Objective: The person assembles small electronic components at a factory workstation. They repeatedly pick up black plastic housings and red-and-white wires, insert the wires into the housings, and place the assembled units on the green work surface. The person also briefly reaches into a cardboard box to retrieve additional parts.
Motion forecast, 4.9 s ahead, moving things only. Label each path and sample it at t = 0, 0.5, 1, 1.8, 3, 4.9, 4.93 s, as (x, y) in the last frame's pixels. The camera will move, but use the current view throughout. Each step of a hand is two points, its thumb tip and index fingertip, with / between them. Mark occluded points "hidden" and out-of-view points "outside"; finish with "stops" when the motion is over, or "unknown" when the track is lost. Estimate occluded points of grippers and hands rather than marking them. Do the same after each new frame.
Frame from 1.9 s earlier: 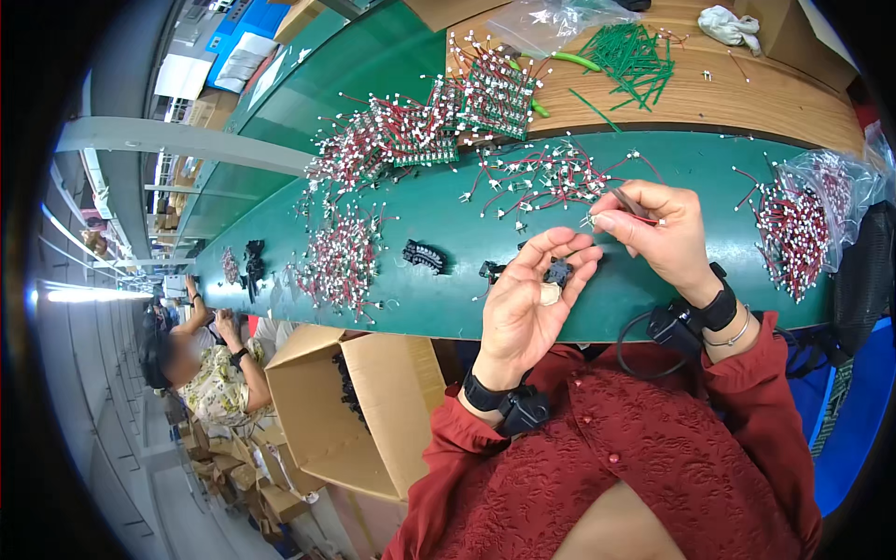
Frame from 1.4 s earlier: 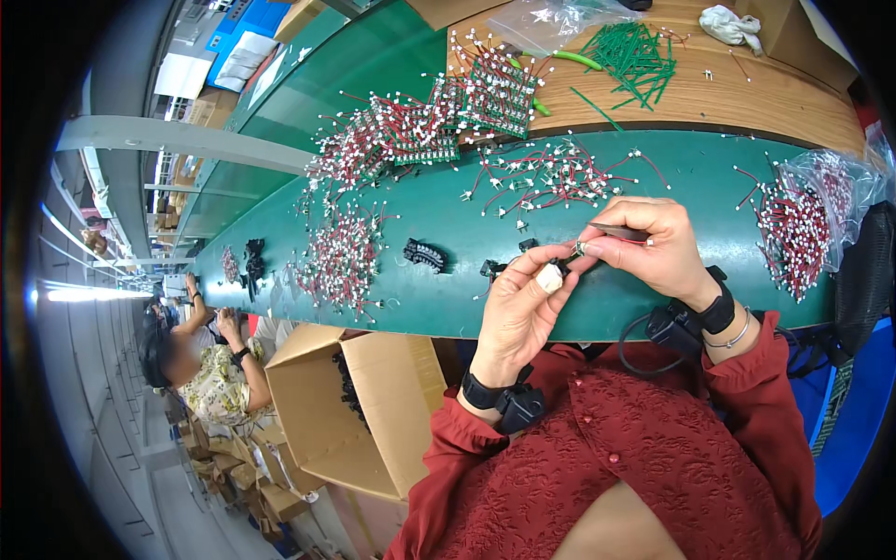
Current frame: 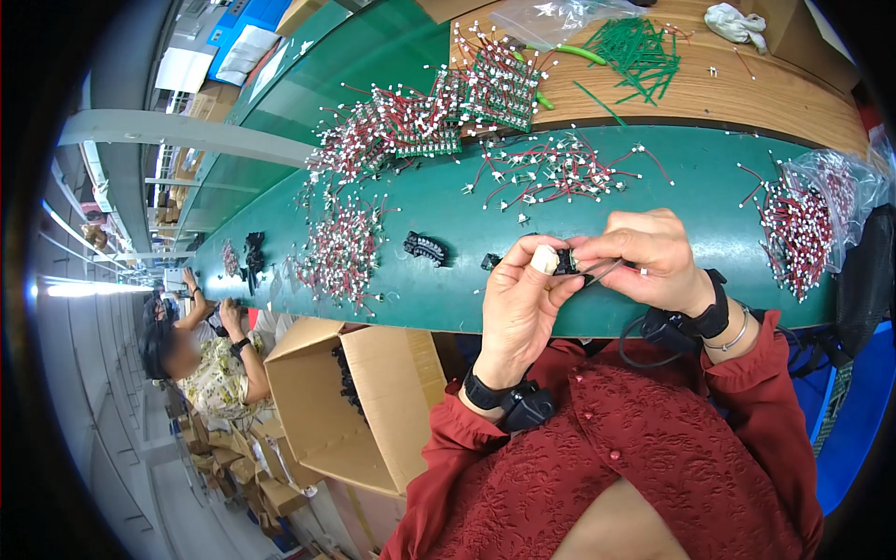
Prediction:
metal tweezers: (605, 270) (615, 237) (616, 220) (607, 226) (561, 260) (559, 240) (559, 241)
black plastic housing: (564, 262) (567, 254) (570, 246) (545, 252) (545, 270) hidden hidden
red wire with small board and white plug: (608, 263) (611, 247) (612, 235) (558, 275) (574, 296) hidden hidden
bunch of wired black housings: (493, 260) (493, 260) (493, 260) (493, 260) (493, 260) (526, 255) (526, 257)
left hand: (539, 251)/(555, 241) (539, 248)/(557, 240) (551, 263)/(568, 237) (529, 255)/(539, 231) (537, 279)/(541, 258) (537, 293)/(515, 242) (539, 289)/(517, 242)
right hand: (598, 264)/(586, 253) (585, 253)/(586, 243) (586, 240)/(589, 240) (605, 240)/(587, 224) (596, 266)/(569, 249) (568, 265)/(546, 233) (566, 265)/(545, 235)

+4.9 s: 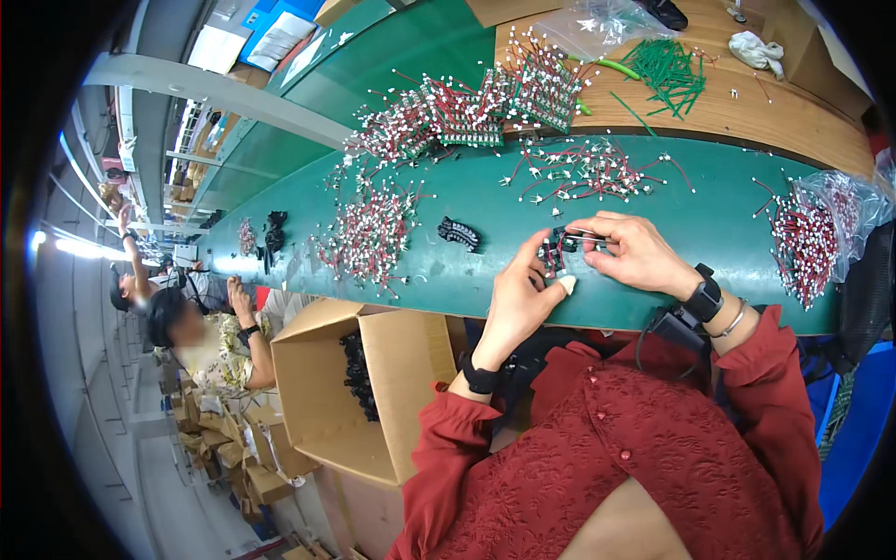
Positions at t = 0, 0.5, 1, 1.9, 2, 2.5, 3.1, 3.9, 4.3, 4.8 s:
metal tweezers: (588, 237) (583, 269) (612, 246) (632, 210) (640, 206) (640, 208) (633, 212) (705, 153) (664, 170) (671, 174)
bunch of wired black housings: (556, 249) (568, 258) (573, 272) (392, 35) (407, 44) (403, 64) stops
black plastic housing: hidden hidden hidden hidden hidden hidden (535, 231) (572, 255) (577, 248) (584, 238)
left hand: (565, 283)/(547, 236) (576, 267)/(569, 244) (555, 267)/(565, 271) (381, 48)/(383, 61) (395, 52)/(397, 64) (368, 63)/(350, 66) (548, 243)/(537, 182) (565, 249)/(567, 236) (572, 246)/(578, 231) (596, 219)/(600, 208)
right hand: (594, 260)/(575, 231) (592, 284)/(567, 271) (602, 271)/(578, 245) (624, 225)/(604, 210) (627, 219)/(609, 205) (626, 223)/(607, 211) (623, 227)/(605, 219) (694, 159)/(694, 147) (663, 182)/(667, 174) (652, 175)/(656, 171)

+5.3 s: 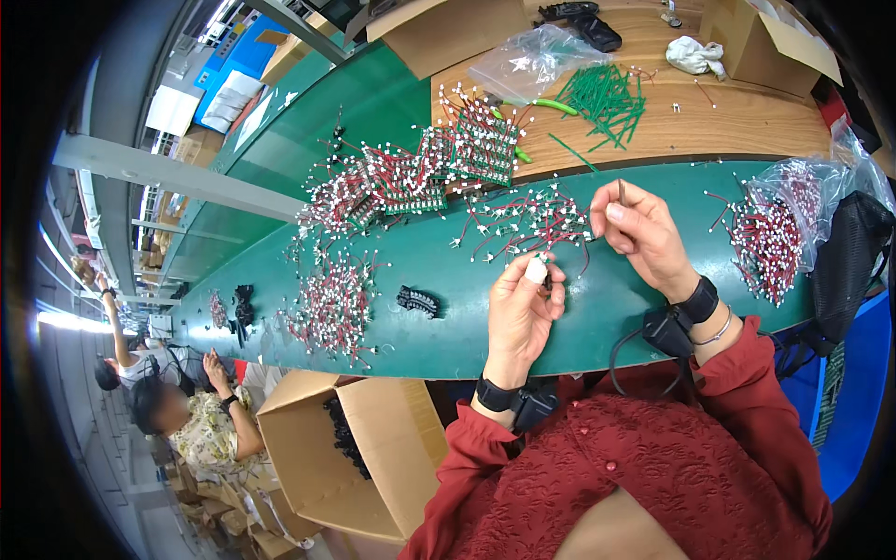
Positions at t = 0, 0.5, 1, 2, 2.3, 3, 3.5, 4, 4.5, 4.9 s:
metal tweezers: (620, 195) (581, 261) (571, 249) hidden hidden hidden hidden hidden hidden hidden
black plastic housing: (545, 280) (558, 285) (544, 278) hidden hidden (525, 277) (526, 279) (527, 280) hidden hidden
red wire with small board and white plug: (585, 252) (562, 269) hidden hidden hidden hidden hidden hidden hidden hidden
left hand: (536, 265)/(547, 255) (542, 280)/(550, 267) (542, 289)/(544, 265) (509, 267)/(520, 251) (507, 270)/(513, 262) (516, 284)/(510, 275) (515, 286)/(507, 277) (515, 286)/(510, 273) (508, 282)/(502, 276) (494, 277)/(489, 268)
right hand: (600, 226)/(595, 218) (567, 270)/(566, 257) (550, 263)/(549, 259) (526, 259)/(526, 252) (517, 262)/(520, 250) unknown

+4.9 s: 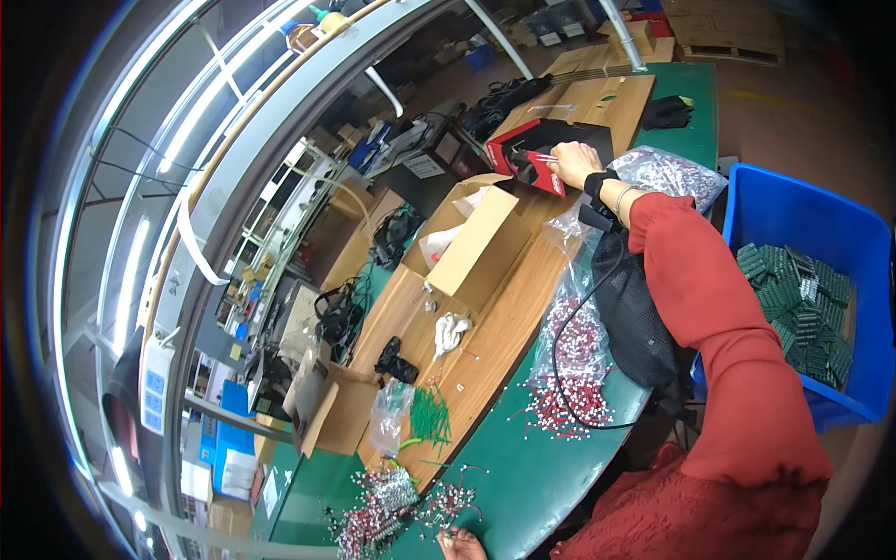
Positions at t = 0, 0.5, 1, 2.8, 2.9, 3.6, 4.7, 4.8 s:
metal tweezers: (545, 157) hidden hidden hidden hidden (440, 529) (477, 506) (476, 508)
black plastic housing: hidden hidden hidden hidden hidden (470, 548) (478, 525) (476, 525)
red wire with small board and white plug: hidden hidden hidden hidden hidden (469, 531) (480, 513) (479, 513)
red and black cardboard box: (549, 154) (554, 164) (547, 165) (543, 189) stops
left hand: (449, 541)/(444, 538) (451, 541)/(445, 537) (458, 531)/(460, 529) outside outside (468, 550)/(460, 546) (479, 534)/(470, 518) (477, 534)/(469, 521)
right hand: (550, 165)/(559, 163) (564, 191)/(567, 189) (562, 168)/(574, 159) (409, 218)/(412, 217) (388, 244)/(391, 244) (437, 543)/(444, 536) (471, 518)/(472, 516) (472, 518)/(472, 517)

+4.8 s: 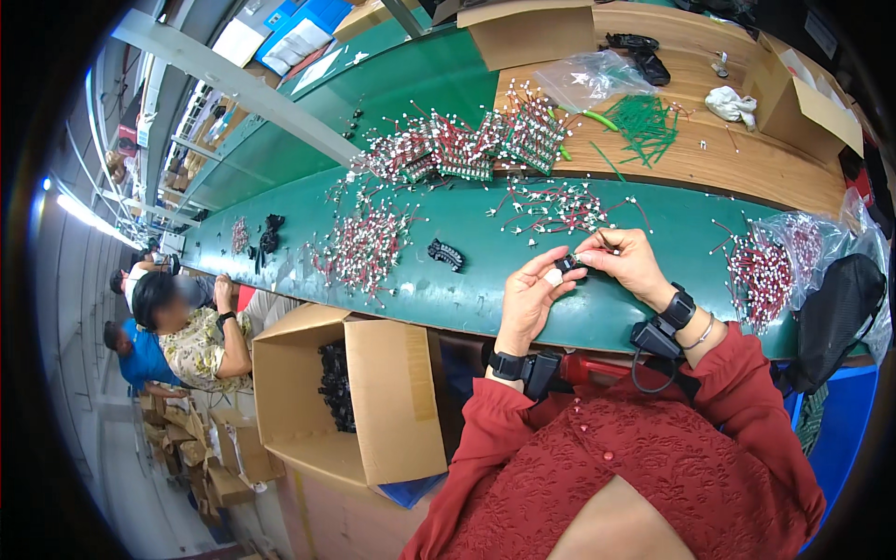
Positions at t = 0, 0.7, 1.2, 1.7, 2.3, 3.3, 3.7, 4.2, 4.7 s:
metal tweezers: (599, 251) (597, 265) (602, 248) (595, 263) (589, 275) (585, 255) (578, 265) (580, 268) (582, 276)
black plastic housing: (567, 263) (560, 270) (565, 271) (564, 270) (564, 272) (565, 262) (571, 271) (573, 273) (575, 280)
red wire with small board and white plug: (591, 256) (575, 280) (585, 276) (587, 266) (586, 285) (580, 284) (586, 293) (588, 298) (586, 305)
left hand: (559, 273)/(563, 250) (545, 279)/(551, 259) (557, 281)/(556, 256) (562, 285)/(555, 259) (561, 284)/(557, 258) (551, 267)/(552, 257) (559, 275)/(559, 264) (560, 278)/(561, 267) (561, 282)/(563, 271)
right hand: (584, 256)/(580, 253) (575, 282)/(569, 276) (580, 263)/(574, 261) (577, 271)/(574, 261) (582, 280)/(574, 268) (593, 259)/(588, 250) (591, 269)/(584, 257) (591, 270)/(586, 262) (592, 279)/(587, 269)

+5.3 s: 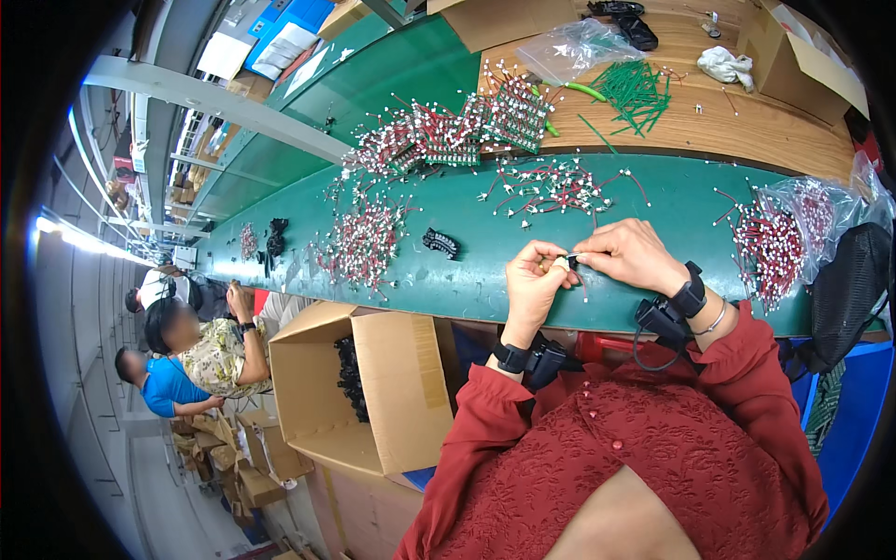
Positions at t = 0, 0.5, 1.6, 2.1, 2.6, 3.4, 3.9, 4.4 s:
metal tweezers: (591, 253) (598, 215) (598, 214) (604, 215) (604, 214) (605, 212) (585, 261) (649, 174)
black plastic housing: (571, 262) (550, 244) (520, 238) stops
red wire with small board and white plug: (581, 283) (560, 267) (531, 244) stops
row of stacked black housings: (441, 244) (441, 244) (435, 247) (440, 240) (576, 256) (455, 253) (448, 259) (448, 259)
left hand: (562, 260)/(562, 252) (538, 247)/(539, 234) (443, 254)/(434, 236) (455, 240)/(441, 229) (576, 263)/(564, 234) (469, 250)/(461, 238) (583, 286)/(576, 242) (548, 269)/(551, 254)
right hand: (586, 260)/(582, 255) (599, 222)/(593, 208) (596, 222)/(593, 209) (600, 222)/(596, 210) (581, 246)/(575, 231) (589, 223)/(588, 234) (565, 272)/(555, 261) (616, 185)/(617, 189)

